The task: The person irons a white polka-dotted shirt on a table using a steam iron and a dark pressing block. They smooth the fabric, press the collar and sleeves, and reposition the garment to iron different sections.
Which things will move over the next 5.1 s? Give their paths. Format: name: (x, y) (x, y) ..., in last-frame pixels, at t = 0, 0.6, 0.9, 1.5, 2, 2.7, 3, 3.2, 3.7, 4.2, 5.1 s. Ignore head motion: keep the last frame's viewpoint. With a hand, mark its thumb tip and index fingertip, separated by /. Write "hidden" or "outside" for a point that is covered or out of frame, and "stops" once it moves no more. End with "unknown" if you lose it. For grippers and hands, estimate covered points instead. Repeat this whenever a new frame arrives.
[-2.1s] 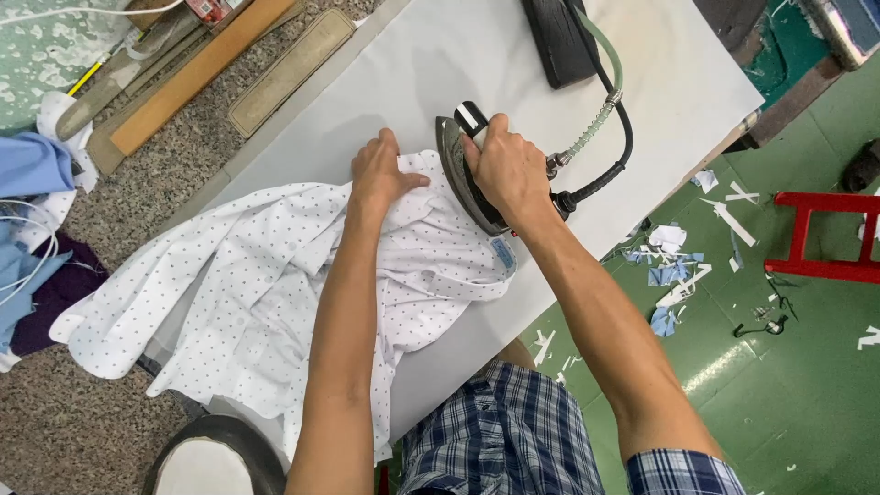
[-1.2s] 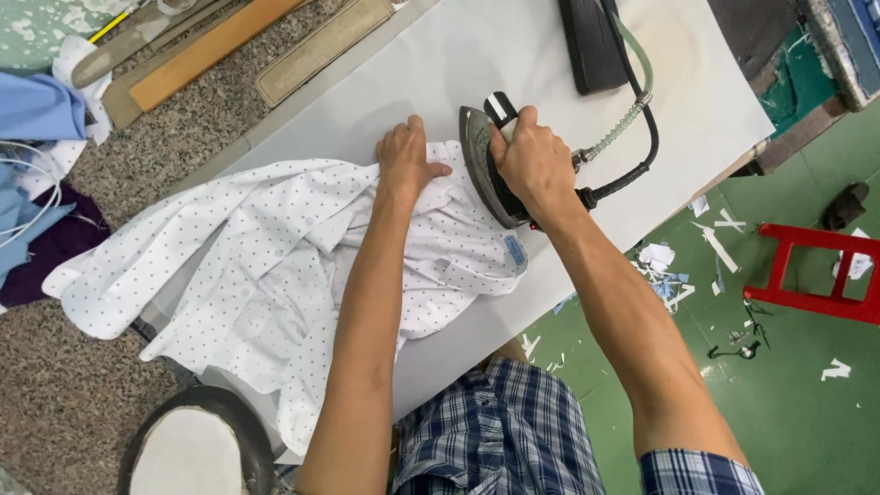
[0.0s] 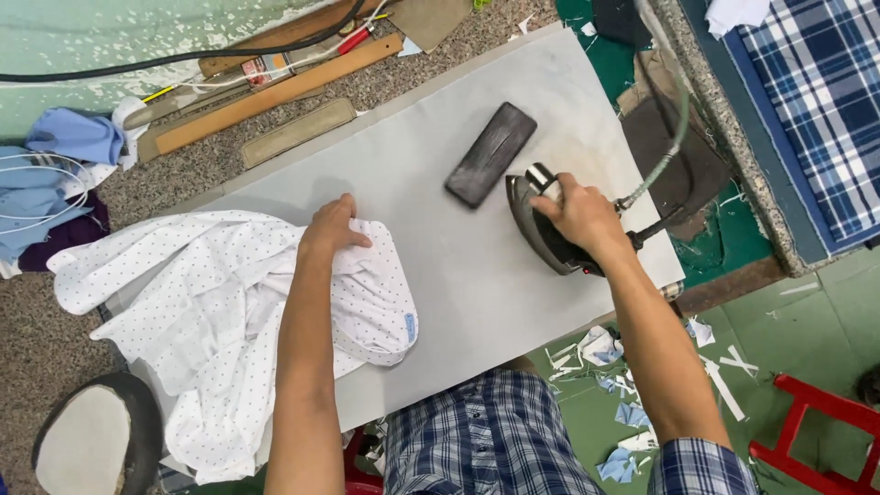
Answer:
steam iron: (564, 224) (556, 198) stops
dark pressing block: (491, 154) (491, 154) (440, 140) (442, 257) (382, 253) (378, 250) (379, 251) (386, 252) (506, 300) (532, 251) (430, 288)
left hand: (368, 247)/(351, 219) (367, 247)/(350, 219) (367, 245)/(351, 217) (363, 242)/(348, 215) (369, 242)/(354, 212) (368, 243)/(354, 213) (367, 242)/(351, 213) (365, 244)/(350, 215) (366, 241)/(351, 214) (340, 250)/(319, 225) (391, 232)/(381, 214)
right hand: (529, 195)/(563, 186) (549, 226)/(536, 195) (447, 176)/(457, 123) (427, 267)/(435, 227) (374, 248)/(379, 223) (370, 243)/(373, 218) (372, 243)/(374, 218) (374, 244)/(378, 218) (491, 312)/(474, 299) (520, 265)/(497, 254) (408, 274)/(408, 272)

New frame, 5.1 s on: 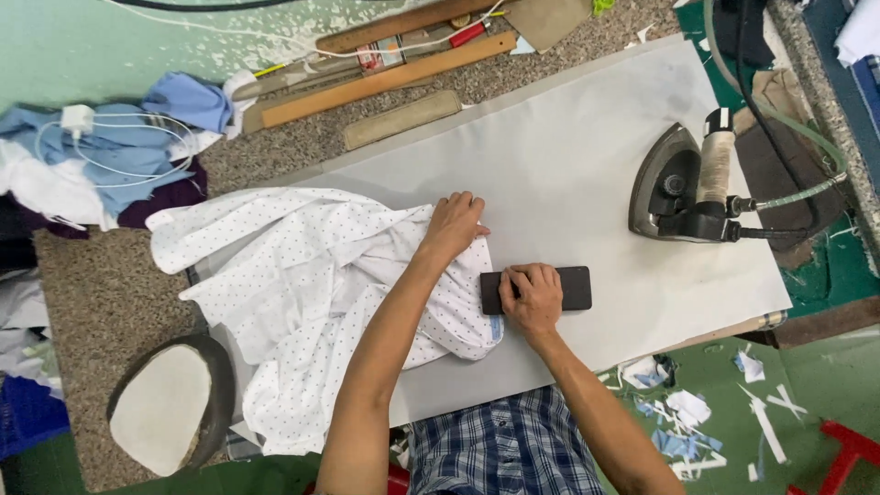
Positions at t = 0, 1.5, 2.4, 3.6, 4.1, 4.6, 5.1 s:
dark pressing block: (536, 290) (532, 281) (532, 286) (519, 229) (527, 265) (525, 265) (517, 233)
left hand: (488, 230)/(478, 211) (476, 257)/(477, 228) (477, 239)/(470, 238) (476, 210)/(469, 216) (482, 219)/(469, 218) (482, 227)/(470, 220) (471, 223)/(468, 224)
right hand: (506, 274)/(507, 272) (502, 270)/(506, 271) (502, 273)/(508, 277) (491, 220)/(494, 222) (497, 251)/(502, 256) (498, 255)/(500, 256) (489, 222)/(494, 227)

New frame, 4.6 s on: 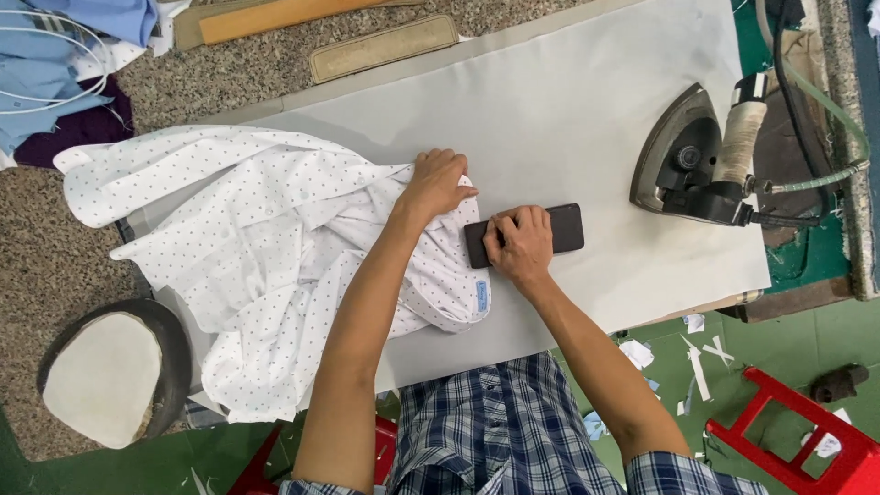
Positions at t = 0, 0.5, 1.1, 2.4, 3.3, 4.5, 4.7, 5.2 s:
dark pressing block: (524, 235) (518, 202) (568, 306) (579, 159) stops
white polka-dotted shirt: (279, 252) (281, 245) (299, 285) (295, 297) (297, 301) (302, 299) (301, 304) (298, 307)
left hand: (475, 188)/(461, 177) (464, 183)/(461, 183) (440, 327)/(443, 332) (439, 328)/(442, 313) (442, 340)/(441, 335) (465, 320)/(461, 333) (456, 334)/(449, 306) (472, 324)/(463, 332)
right hand: (495, 223)/(497, 224) (487, 185)/(493, 192) (551, 291)/(554, 291) (469, 311)/(464, 319) (481, 288)/(471, 308) (480, 312)/(483, 324) (477, 310)/(480, 322) (471, 315)/(477, 326)

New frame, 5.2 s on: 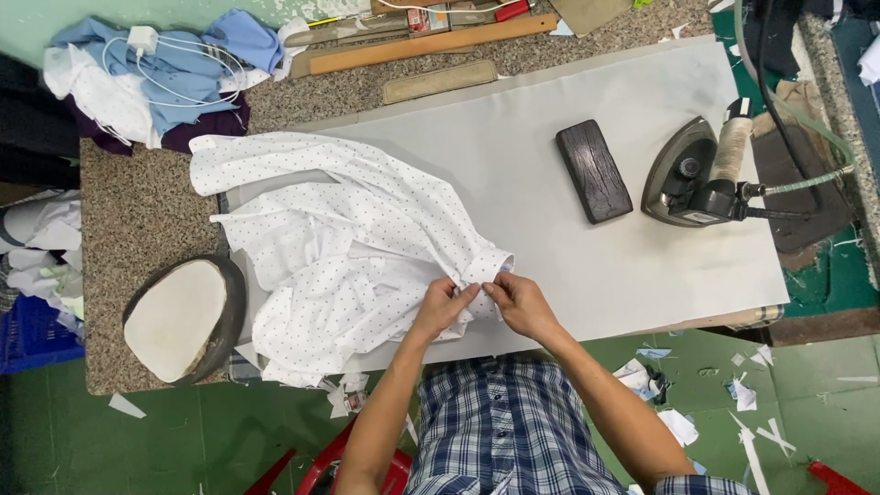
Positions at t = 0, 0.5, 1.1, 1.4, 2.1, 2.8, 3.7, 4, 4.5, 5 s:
steam iron: (698, 172) (698, 172) (698, 172) (698, 172) (698, 172) (708, 205) (563, 291) (563, 291) (566, 295) (572, 299)
white polka-dotted shirt: (344, 253) (341, 253) (311, 274) (356, 266) (357, 266) (363, 270) (350, 277) stops
left hand: (486, 284)/(477, 297) (455, 286)/(455, 283) (387, 295)/(379, 281) (484, 256)/(483, 247) (482, 262)/(474, 259) (487, 258)/(483, 267) (484, 269)/(475, 267) (485, 269)/(478, 270) (480, 267)/(473, 267) (477, 267)/(470, 267)
right hand: (487, 285)/(492, 299) (495, 282)/(499, 267) (445, 275)/(443, 267) (533, 271)/(532, 254) (642, 205)/(695, 172) (703, 175)/(718, 172) (533, 276)/(555, 271) (533, 276)/(554, 271) (531, 280)/(556, 274) (538, 289)/(562, 280)

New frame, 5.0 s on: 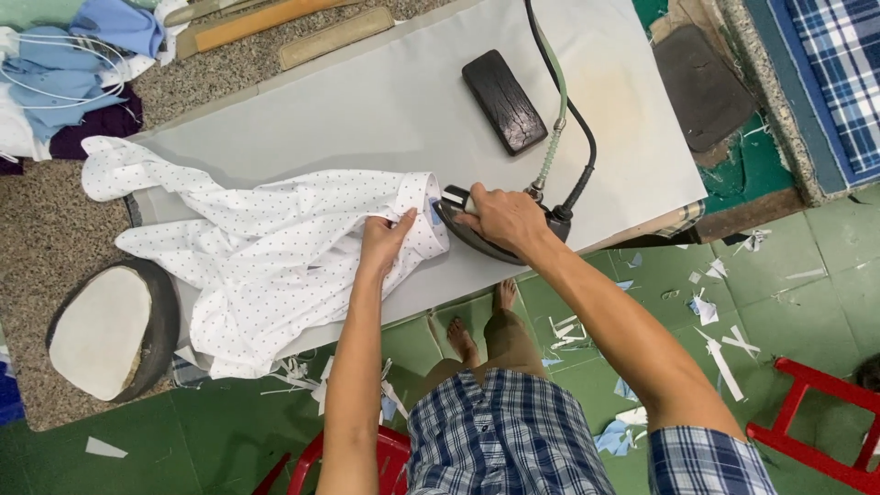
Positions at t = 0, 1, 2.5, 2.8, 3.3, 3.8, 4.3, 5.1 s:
steam iron: (498, 226) (552, 180) (492, 208) stops
right hand: (460, 220)/(483, 207) (562, 197)/(569, 143) (448, 212)/(470, 198) (452, 218)/(471, 203) (452, 210)/(471, 198) (454, 220)/(472, 204) (451, 207)/(471, 195) (450, 209)/(470, 195)

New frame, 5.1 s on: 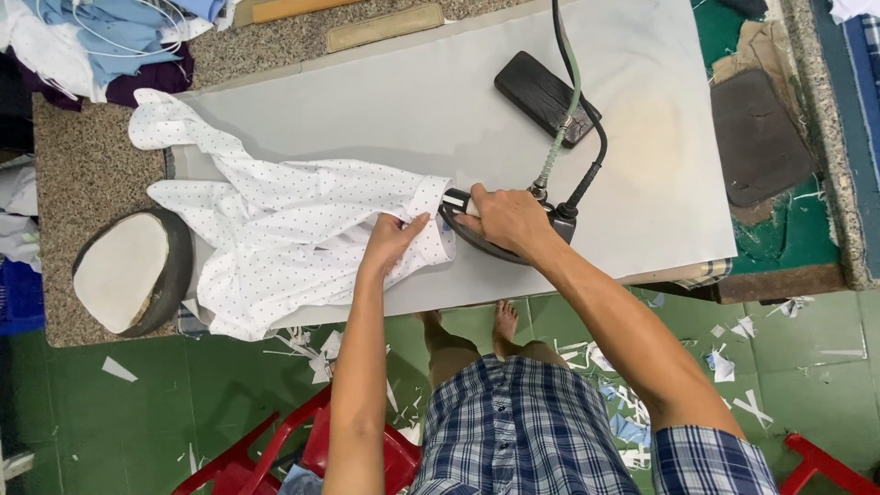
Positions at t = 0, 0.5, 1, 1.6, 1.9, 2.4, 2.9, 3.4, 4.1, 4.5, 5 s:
steam iron: (503, 226) (507, 234) (508, 225) (595, 236) (640, 189) (644, 172) stops
dark pressing block: (547, 99) (547, 99) (547, 99) (547, 99) (547, 99) (547, 99) (547, 99) (503, 153) (453, 212) (448, 196) (423, 191)
left hand: (426, 221)/(419, 218) (428, 222)/(421, 218) (425, 224)/(418, 220) (423, 225)/(415, 223) (428, 222)/(419, 221) (425, 224)/(417, 224) (432, 215)/(421, 211) (428, 217)/(419, 214) (429, 215)/(420, 213) (424, 219)/(417, 218) (412, 207)/(411, 207)
right hand: (459, 220)/(483, 209) (465, 232)/(486, 220) (466, 219)/(489, 208) (567, 213)/(598, 210) (632, 142)/(666, 154) (624, 130)/(665, 127) (549, 167)/(549, 132) (513, 232)/(534, 199) (447, 247)/(445, 203) (452, 208)/(454, 201) (455, 196)/(459, 198)

